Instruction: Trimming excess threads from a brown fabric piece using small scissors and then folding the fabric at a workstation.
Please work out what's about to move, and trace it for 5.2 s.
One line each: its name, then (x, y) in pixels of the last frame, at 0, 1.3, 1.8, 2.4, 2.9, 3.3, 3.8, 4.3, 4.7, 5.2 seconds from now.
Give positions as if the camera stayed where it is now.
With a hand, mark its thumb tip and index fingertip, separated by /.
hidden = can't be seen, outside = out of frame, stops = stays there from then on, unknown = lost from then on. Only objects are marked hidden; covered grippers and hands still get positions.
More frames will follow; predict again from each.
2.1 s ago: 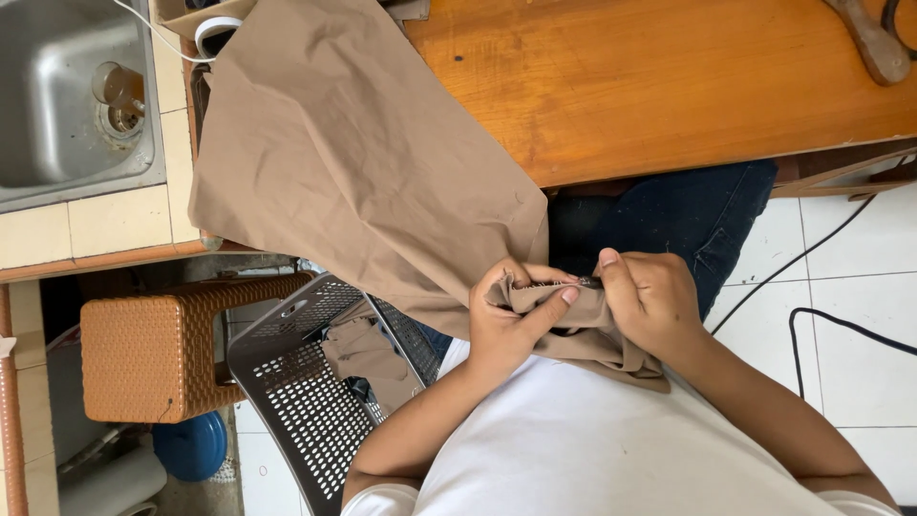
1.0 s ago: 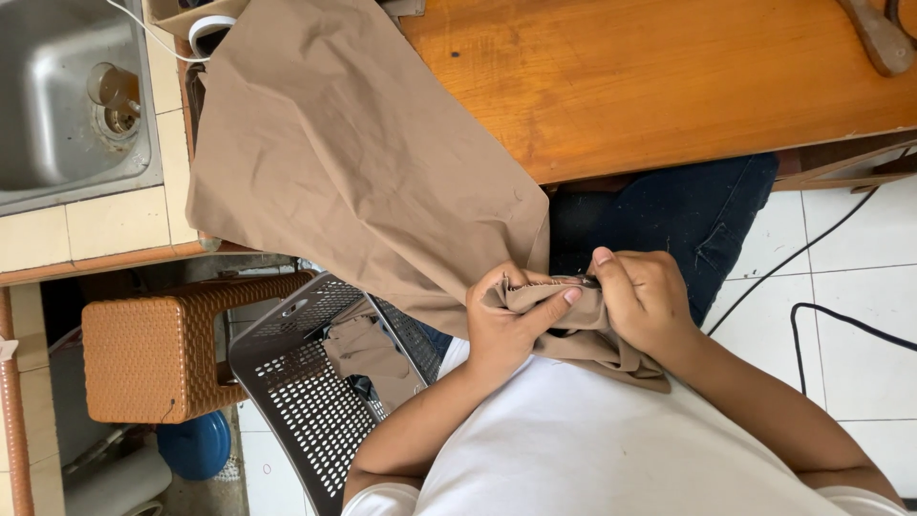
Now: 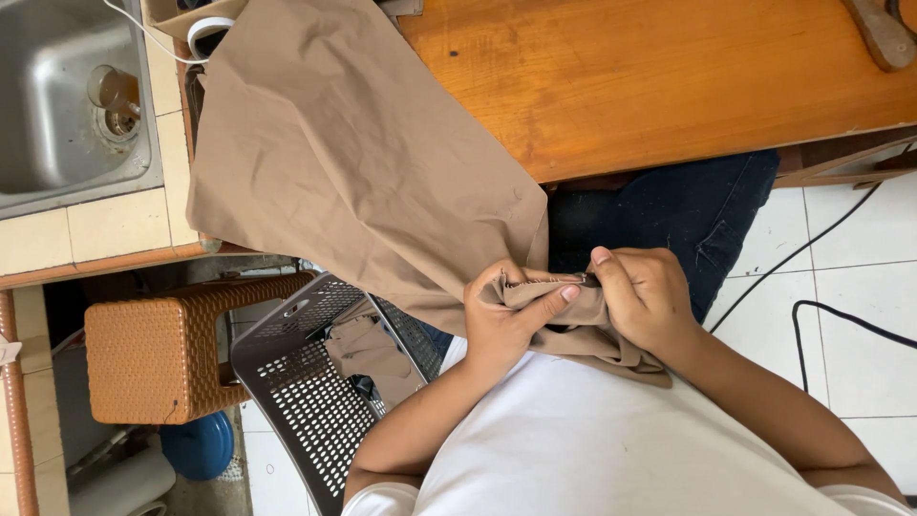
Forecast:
left hand: (581, 287)/(531, 306) (576, 289)/(523, 295) (578, 294)/(530, 299) (581, 295)/(534, 301) (585, 303)/(537, 307) (590, 306)/(544, 307) (597, 313)/(556, 307) (602, 306)/(564, 297) (580, 295)/(567, 286) (577, 292)/(570, 281)
right hand: (601, 237)/(625, 306) (607, 234)/(629, 305) (595, 239)/(620, 304) (602, 241)/(622, 309) (598, 248)/(622, 311) (598, 254)/(622, 314) (601, 256)/(614, 315) (611, 252)/(623, 313) (607, 241)/(631, 302) (603, 239)/(628, 302)

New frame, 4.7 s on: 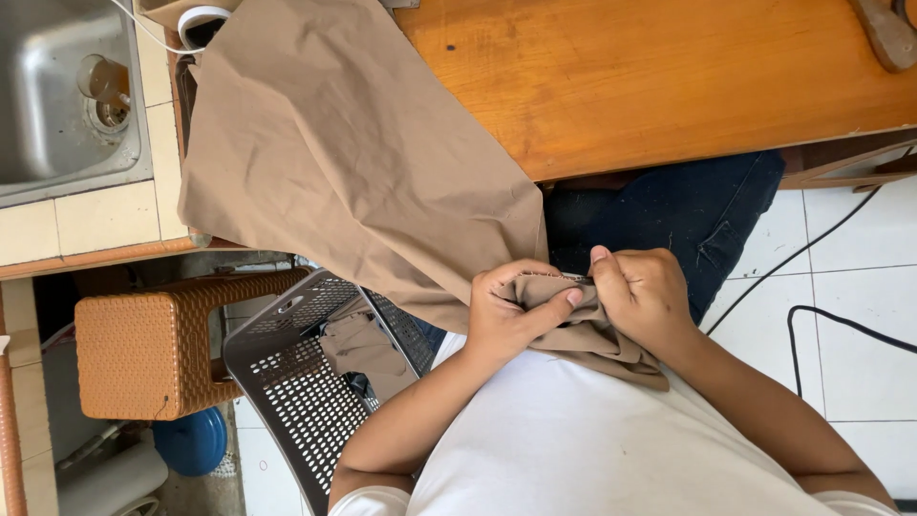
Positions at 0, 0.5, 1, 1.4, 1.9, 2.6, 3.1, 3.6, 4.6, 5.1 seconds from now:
right hand: (603, 243)/(626, 306) (599, 240)/(624, 306) (597, 240)/(619, 308) (598, 242)/(619, 308) (593, 245)/(614, 309) (596, 243)/(617, 309) (595, 245)/(615, 307) (595, 245)/(607, 307) stops

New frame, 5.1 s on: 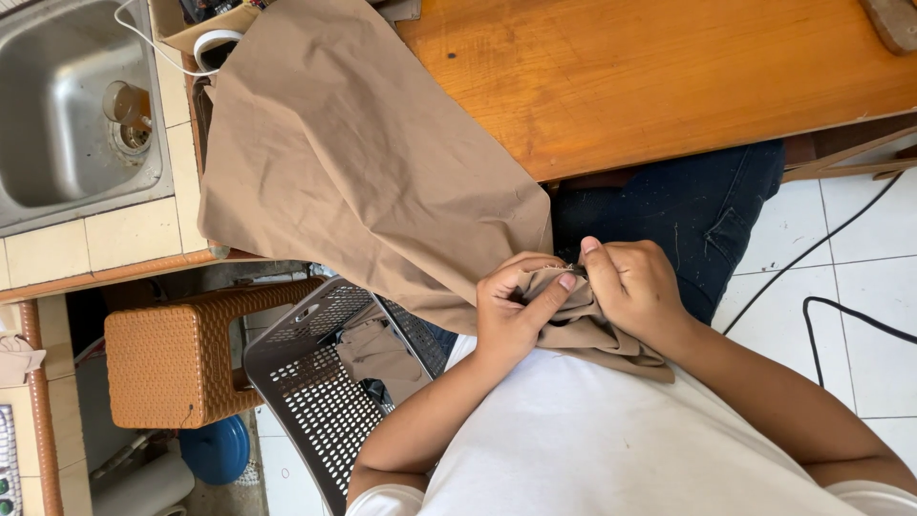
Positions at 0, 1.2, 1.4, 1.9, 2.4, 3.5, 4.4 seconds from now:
left hand: (574, 277)/(567, 274) (578, 280)/(573, 276) (574, 281)/(570, 277) (564, 270)/(560, 266) (569, 266)/(561, 261) (574, 272)/(567, 269) (569, 274)/(560, 301)

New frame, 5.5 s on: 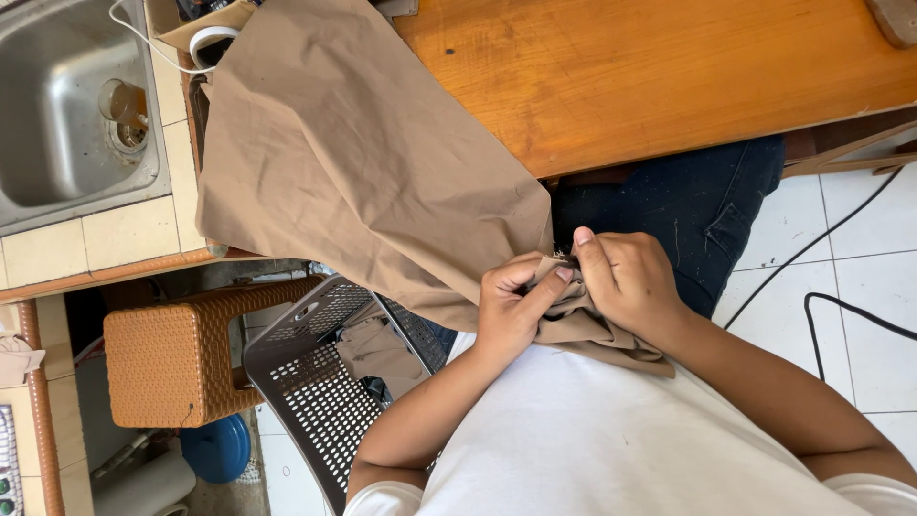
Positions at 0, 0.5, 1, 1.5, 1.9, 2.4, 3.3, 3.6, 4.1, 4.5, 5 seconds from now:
brown fabric piece: (388, 185) (389, 185) (390, 184) (390, 184) (390, 184) (391, 183) (386, 185) (372, 196) (378, 210) (432, 150) (439, 37)
small black thread snips: (570, 259) (571, 260) (573, 258) (572, 263) (570, 263) (571, 263) (605, 243) (644, 252) (635, 247) (670, 82) (708, 8)
left hand: (570, 272)/(565, 294) (570, 270)/(565, 292) (568, 266)/(570, 271) (573, 273)/(571, 276) (575, 271)/(574, 277) (578, 274)/(577, 280) (566, 263)/(569, 265) (515, 225)/(523, 222) (455, 98)/(453, 106) outside outside
right hand: (585, 222)/(605, 285) (586, 224)/(606, 287) (588, 221)/(606, 286) (584, 225)/(608, 287) (587, 227)/(607, 288) (586, 227)/(610, 289) (610, 217)/(600, 268) (593, 286)/(639, 280) (592, 274)/(634, 273) (641, 93)/(642, 111) outside/(695, 13)

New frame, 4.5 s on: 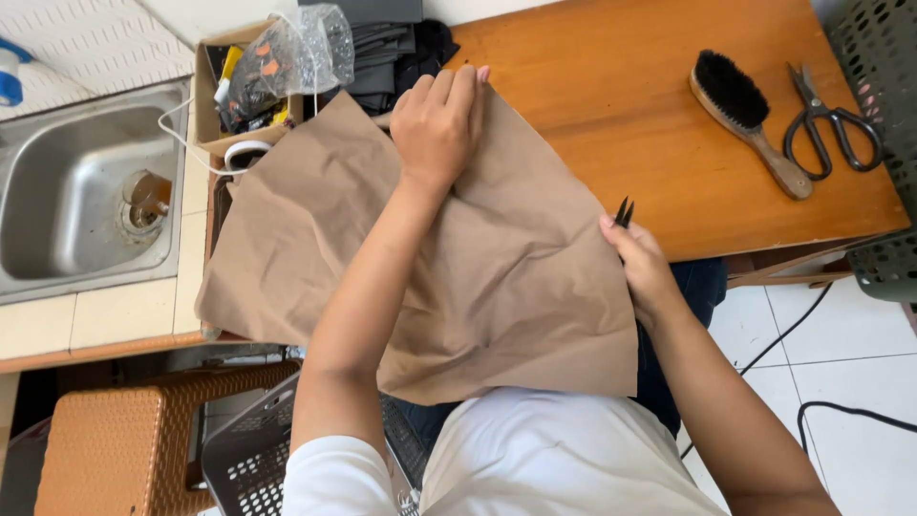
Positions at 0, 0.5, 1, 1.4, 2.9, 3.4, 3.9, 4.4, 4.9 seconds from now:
brown fabric piece: (437, 258) (446, 171) (442, 167) (458, 163) (577, 349) (527, 262) (380, 91) (456, 167) (462, 154)
small black thread snips: (625, 218) (651, 183) (624, 201) (684, 181) hidden hidden hidden (724, 131) (732, 125)
wooden brush with black bristles: (745, 118) (745, 118) (745, 118) (745, 118) (745, 118) (745, 118) (745, 118) (726, 93) (779, 82)
left hand: (478, 69)/(463, 90) outside (455, 73)/(439, 50) (272, 209)/(244, 214) (339, 371)/(367, 359) (173, 258)/(158, 233) outside (284, 268)/(244, 259) (354, 304)/(350, 306)
right hand: (604, 223)/(605, 237) (623, 157)/(639, 169) (614, 177)/(630, 179) (675, 158)/(681, 154) (851, 268)/(859, 257) (915, 111)/(911, 111) outside (703, 126)/(723, 140) (737, 106)/(747, 91)

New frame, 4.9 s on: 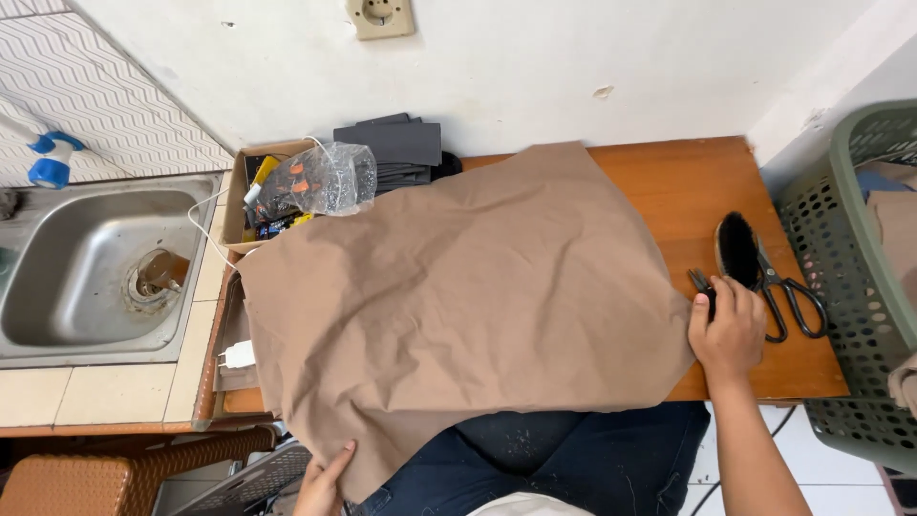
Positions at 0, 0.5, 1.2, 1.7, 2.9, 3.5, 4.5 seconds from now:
brown fabric piece: (466, 301) (499, 295) (571, 299) (520, 333) (535, 318) (543, 308) (542, 320)
small black thread snips: (704, 291) (720, 300) stops
left hand: (351, 433)/(346, 427) (459, 415)/(465, 418) (448, 350)/(424, 316) (320, 385)/(311, 379) (466, 219)/(459, 199) (468, 209)/(463, 195) (388, 329)/(377, 311)
right hand: (704, 294)/(713, 278) (601, 450)/(604, 340) (618, 425)/(606, 395) (629, 463)/(601, 453) (673, 343)/(669, 348) (676, 320)/(688, 319) (611, 435)/(640, 412)

